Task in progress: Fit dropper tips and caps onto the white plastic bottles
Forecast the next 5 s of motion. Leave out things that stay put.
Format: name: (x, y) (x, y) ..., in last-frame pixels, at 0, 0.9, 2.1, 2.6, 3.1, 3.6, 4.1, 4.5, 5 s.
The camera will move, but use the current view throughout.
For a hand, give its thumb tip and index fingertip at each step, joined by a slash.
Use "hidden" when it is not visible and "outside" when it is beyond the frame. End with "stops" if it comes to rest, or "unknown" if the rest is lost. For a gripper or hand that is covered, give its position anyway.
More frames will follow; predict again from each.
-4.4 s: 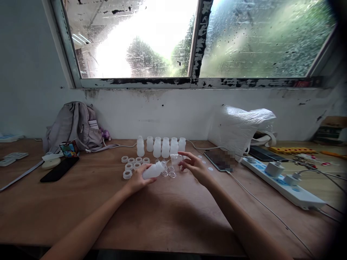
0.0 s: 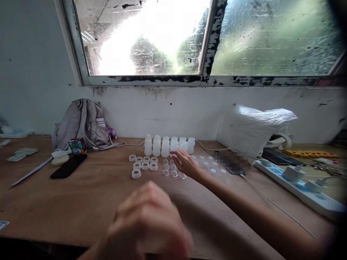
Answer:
white screw collar ring: (136, 173) (168, 172) (176, 179) (178, 178) (177, 179) (176, 182) (177, 181) (178, 181) (176, 183)
right hand: (174, 158)/(169, 154) (179, 182)/(179, 178) (181, 180)/(177, 176) (180, 177)/(179, 174) (181, 181)/(177, 175) (180, 183)/(176, 176) (182, 182)/(176, 176) (180, 179)/(176, 176) (179, 182)/(177, 182)

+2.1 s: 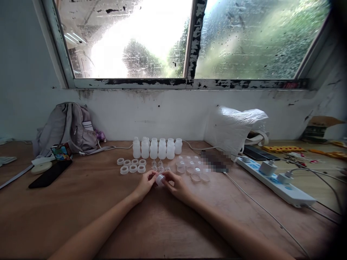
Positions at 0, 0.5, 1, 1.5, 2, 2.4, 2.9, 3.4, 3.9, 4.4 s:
left hand: (159, 173)/(160, 176) (160, 177)/(161, 175) (159, 181)/(162, 176) (159, 183)/(161, 179) (160, 181)/(163, 177) (161, 179)/(163, 179) (161, 184)/(160, 183) (160, 181)/(161, 181) (159, 182)/(161, 177) (158, 184)/(160, 177)

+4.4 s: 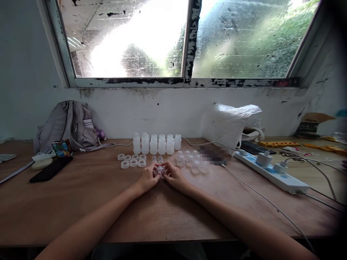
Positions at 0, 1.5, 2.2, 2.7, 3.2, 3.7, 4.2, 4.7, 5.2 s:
white screw collar ring: (160, 171) (162, 174) (161, 171) (161, 175) (159, 172) (159, 169) (142, 160) (138, 159) (141, 158)
clear silicone nipple tip: (160, 170) (162, 172) (160, 169) (161, 172) (161, 170) (161, 169) (143, 159) (138, 157) (141, 157)
white plastic bottle: (153, 145) (153, 145) (153, 145) (153, 145) (153, 145) (153, 145) (153, 145) (151, 146) (159, 172)
left hand: (159, 175)/(161, 168) (160, 170)/(160, 171) (161, 170)/(159, 170) (155, 175)/(159, 171) (166, 176)/(162, 168) (163, 173)/(162, 167) (145, 162)/(147, 157) (140, 159)/(141, 155) (141, 155)/(142, 155)
right hand: (164, 173)/(161, 168) (163, 168)/(164, 172) (162, 170)/(162, 168) (164, 169)/(162, 165) (164, 167)/(166, 170) (166, 164)/(166, 168) (156, 148)/(155, 144) (152, 141)/(151, 140) (158, 159)/(157, 157)

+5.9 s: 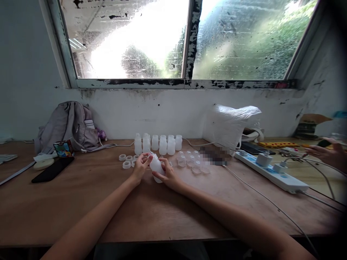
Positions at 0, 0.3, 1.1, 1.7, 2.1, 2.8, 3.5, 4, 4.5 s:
white screw collar ring: (153, 157) (156, 159) (154, 160) (151, 164) (154, 167) (155, 160) (158, 161) (162, 160) (166, 156)
clear silicone nipple tip: (152, 155) (157, 155) (154, 155) (150, 162) (153, 164) (154, 155) (158, 157) (162, 156) (168, 151)
white plastic bottle: (157, 169) (155, 172) (154, 171) (157, 172) (159, 182) (162, 176) (158, 171) (160, 170) (162, 167)
clear plastic cap: (182, 164) (182, 164) (182, 164) (182, 164) (182, 164) (182, 164) (182, 162) (172, 141) (168, 150)
left hand: (151, 156)/(151, 154) (151, 155)/(153, 154) (148, 156)/(153, 154) (160, 164)/(156, 162) (163, 170)/(161, 167) (161, 160)/(165, 159) (164, 174)/(161, 163) (166, 181)/(164, 164) (166, 174)/(163, 168)
right hand: (155, 173)/(157, 161) (153, 176)/(153, 165) (154, 176)/(151, 163) (153, 181)/(152, 164) (154, 188)/(152, 180) (160, 180)/(154, 180) (179, 158)/(184, 156) (176, 142)/(175, 138) (172, 148)/(169, 145)

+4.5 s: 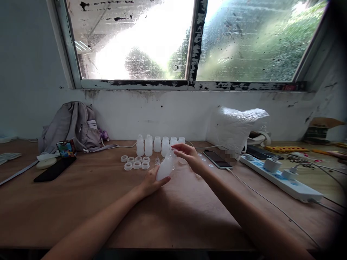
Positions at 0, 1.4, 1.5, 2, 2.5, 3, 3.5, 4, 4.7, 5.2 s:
white screw collar ring: (169, 159) (170, 175) (170, 177) (171, 178) (155, 183) (164, 142) (156, 141) stops
clear silicone nipple tip: (171, 154) (174, 175) (175, 177) (175, 178) (157, 187) hidden hidden hidden hidden hidden
white plastic bottle: (164, 170) (158, 175) (158, 177) (159, 177) (147, 172) (156, 148) stops
clear plastic cap: (172, 152) (176, 175) (176, 177) (177, 178) (159, 188) (168, 140) (157, 137) stops
white screw collar ring: (145, 165) hidden hidden hidden hidden hidden (145, 162) (145, 163) (155, 166) (161, 177)
left hand: (169, 178)/(166, 170) (155, 168)/(155, 172) (154, 168)/(156, 173) (155, 170)/(156, 174) (143, 156)/(147, 161) (147, 158)/(146, 154) (147, 166)/(147, 164) (148, 169)/(148, 167) (155, 170)/(156, 165) (163, 183)/(162, 174)
right hand: (176, 151)/(172, 147) (170, 165)/(168, 169) (171, 166)/(168, 169) (171, 168)/(169, 171) (157, 171)/(155, 173) (164, 142)/(168, 138) (154, 140)/(157, 136) (156, 139)/(160, 133) (165, 171)/(166, 171) (170, 172)/(164, 172)

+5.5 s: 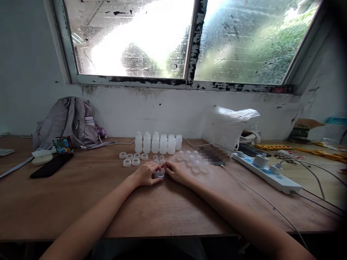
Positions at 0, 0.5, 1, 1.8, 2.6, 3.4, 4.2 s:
white screw collar ring: (159, 173) (160, 172) (161, 165) (161, 167) stops
left hand: (162, 181)/(161, 172) (161, 168)/(160, 169) (157, 160)/(157, 161) (159, 169)/(160, 165) (160, 164)/(159, 167) (160, 166)/(159, 167) (160, 169)/(159, 169)

